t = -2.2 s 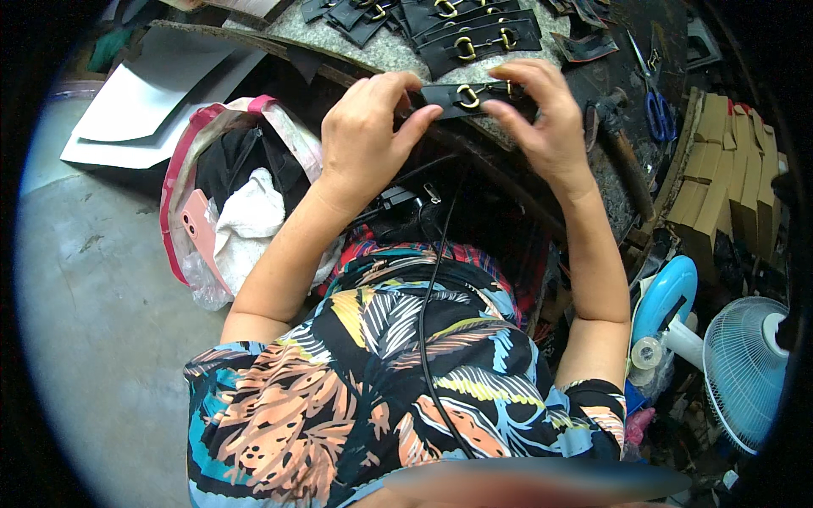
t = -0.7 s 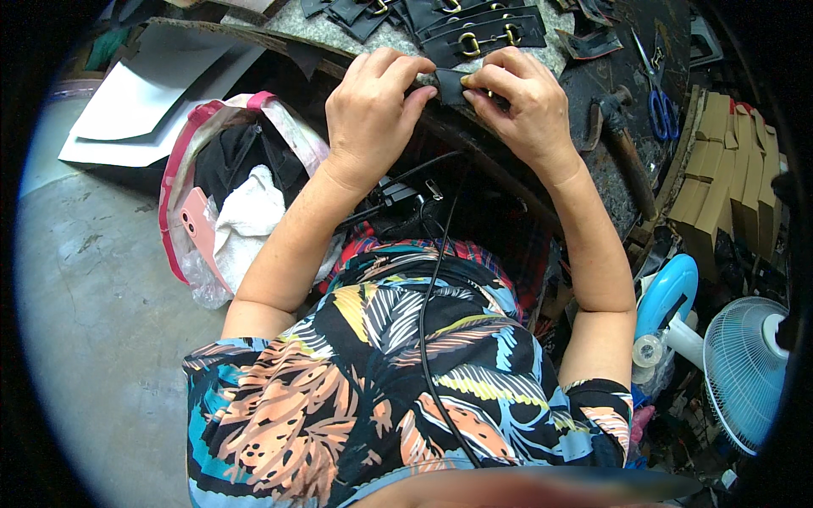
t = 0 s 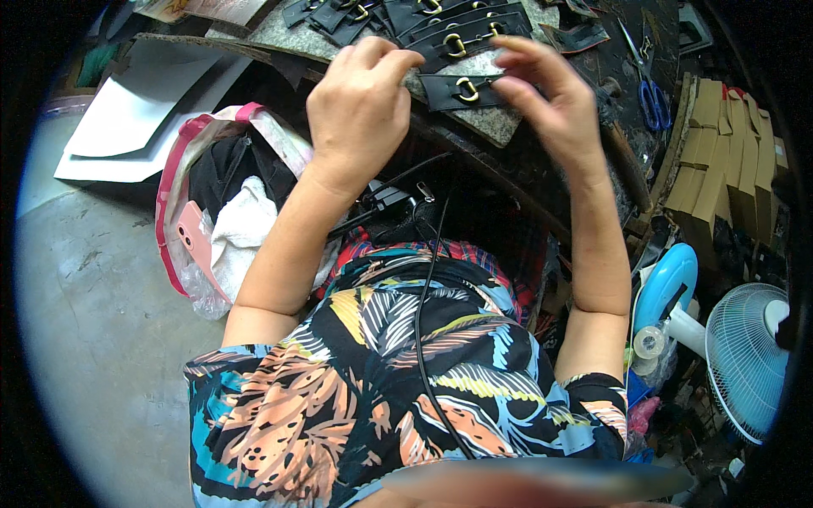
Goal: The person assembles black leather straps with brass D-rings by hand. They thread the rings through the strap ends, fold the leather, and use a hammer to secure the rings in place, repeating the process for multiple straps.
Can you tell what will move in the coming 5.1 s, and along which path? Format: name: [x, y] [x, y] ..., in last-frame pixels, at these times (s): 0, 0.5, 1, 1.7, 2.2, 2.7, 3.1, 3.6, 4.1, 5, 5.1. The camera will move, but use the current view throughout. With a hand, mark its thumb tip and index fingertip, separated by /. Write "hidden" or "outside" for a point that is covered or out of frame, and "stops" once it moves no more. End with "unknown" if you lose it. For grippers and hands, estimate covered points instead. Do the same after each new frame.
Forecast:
black leather strap with brass D-rings: [483, 90] [490, 96] [512, 78] [475, 90] [470, 91] [477, 91] [512, 89] [509, 89] [486, 93] [491, 87] [491, 87]
hammer with dark wooden handle: [619, 144] [619, 144] [619, 144] [619, 144] [619, 144] [619, 144] [614, 138] [581, 110] [586, 106] [543, 116] [547, 120]
left hand: [410, 79]/[420, 62] [436, 98]/[432, 78] [471, 77]/[471, 64] [447, 96]/[445, 71] [444, 97]/[446, 68] [425, 104]/[433, 86] [494, 105]/[503, 88] [496, 100]/[488, 86] [443, 126]/[455, 103] [406, 69]/[414, 55] [405, 68]/[413, 55]
right hand: [495, 87]/[491, 52] [533, 89]/[534, 69] [508, 97]/[505, 81] [508, 82]/[507, 58] [492, 93]/[495, 66] [564, 78]/[560, 63] [610, 146]/[624, 135] [576, 130]/[585, 103] [580, 131]/[589, 105] [537, 136]/[547, 101] [532, 139]/[544, 103]

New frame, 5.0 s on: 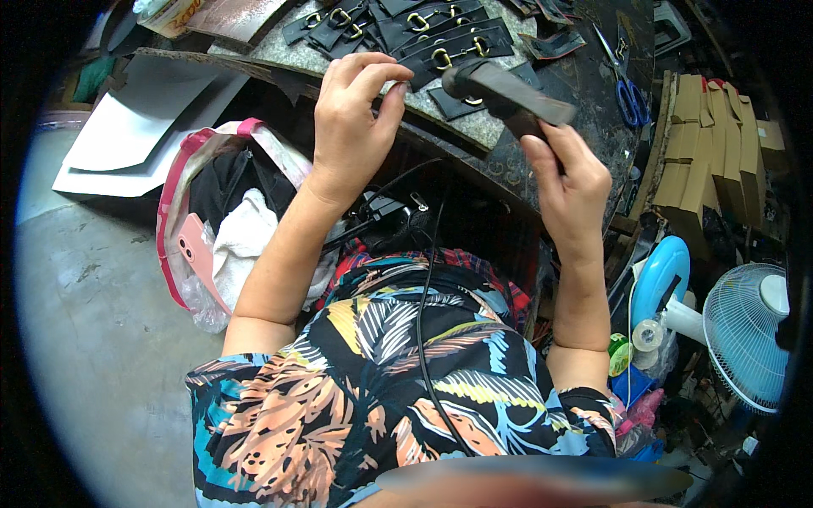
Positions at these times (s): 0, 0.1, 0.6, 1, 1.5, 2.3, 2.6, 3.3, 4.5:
black leather strap with brass D-rings: [464, 100] [464, 100] [464, 100] [490, 61] [478, 41] [470, 55] stops
hammer with dark wooden handle: [518, 112] [522, 114] [538, 125] [617, 130] [620, 159] stops
black leather strap with brass D-rings: [554, 44] [554, 44] [554, 44] [554, 44] [556, 40] [478, 103] [487, 106] [499, 106] [503, 98]
left hand: [396, 83]/[404, 70] [395, 83]/[403, 70] [451, 79]/[467, 58] [486, 91]/[505, 72] [479, 74]/[503, 52] [445, 101]/[451, 83] [451, 107]/[476, 90] [485, 106]/[483, 96] [497, 108]/[485, 103]
right hand: [519, 138]/[527, 105] [514, 141]/[524, 107] [527, 150]/[533, 122] [597, 145]/[605, 127] [561, 56]/[559, 36] [526, 98]/[522, 73] [505, 121]/[507, 92] [512, 107]/[518, 101] [513, 100]/[515, 94]

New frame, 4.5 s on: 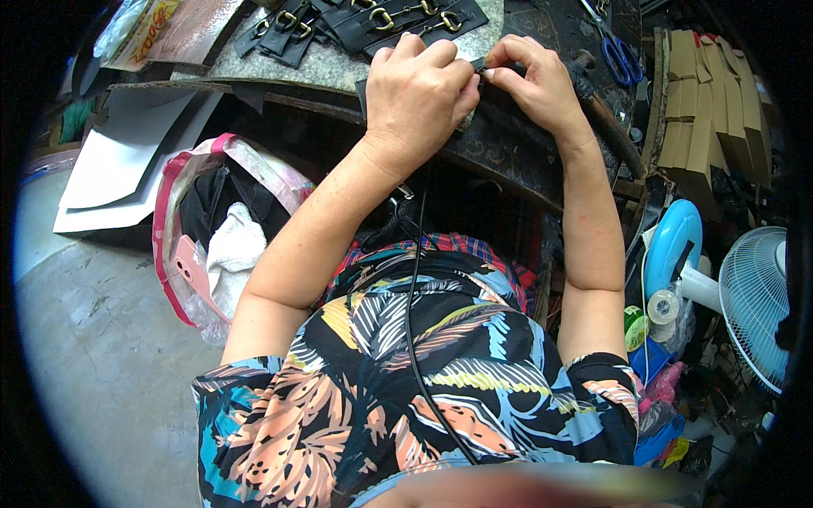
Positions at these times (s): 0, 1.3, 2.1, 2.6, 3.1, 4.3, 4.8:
black leather strap with brass D-rings: [473, 70] [422, 82] [397, 86] [392, 84] [404, 84] [388, 78] [384, 81]
left hand: [470, 82]/[457, 78] [375, 96]/[367, 66] [392, 92]/[384, 79] [378, 87]/[369, 59] [379, 89]/[373, 52] [372, 73]/[371, 46] [373, 82]/[369, 61]
right hand: [490, 70]/[492, 64] [471, 75]/[458, 62] [404, 96]/[412, 81] [403, 100]/[409, 82] [403, 106]/[406, 65] [401, 99]/[407, 86] [405, 94]/[403, 82]

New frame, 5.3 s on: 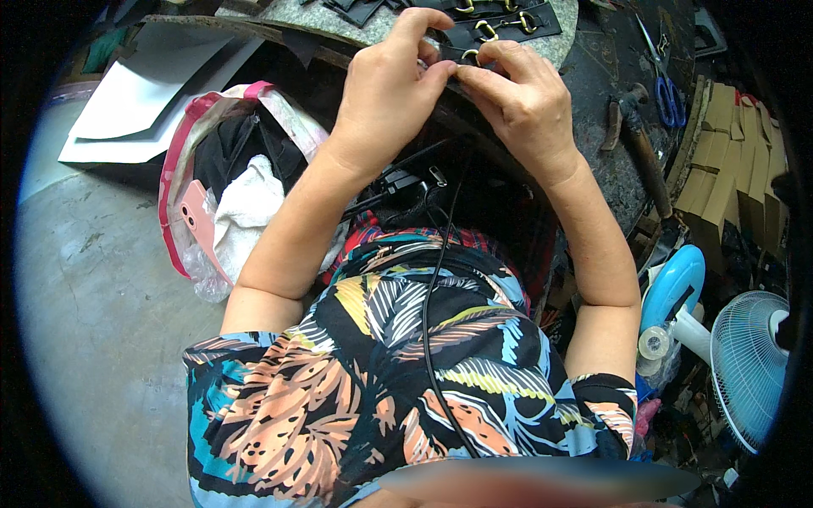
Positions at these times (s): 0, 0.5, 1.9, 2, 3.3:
black leather strap with brass D-rings: [464, 60] [474, 66] [517, 83] [515, 82] [497, 62]
left hand: [443, 65]/[441, 32] [443, 62]/[447, 35] [511, 86]/[518, 60] [510, 87]/[520, 60] [471, 62]/[477, 42]
right hand: [470, 84]/[465, 69] [477, 75]/[475, 56] [536, 81]/[538, 63] [535, 82]/[538, 64] [497, 50]/[485, 35]

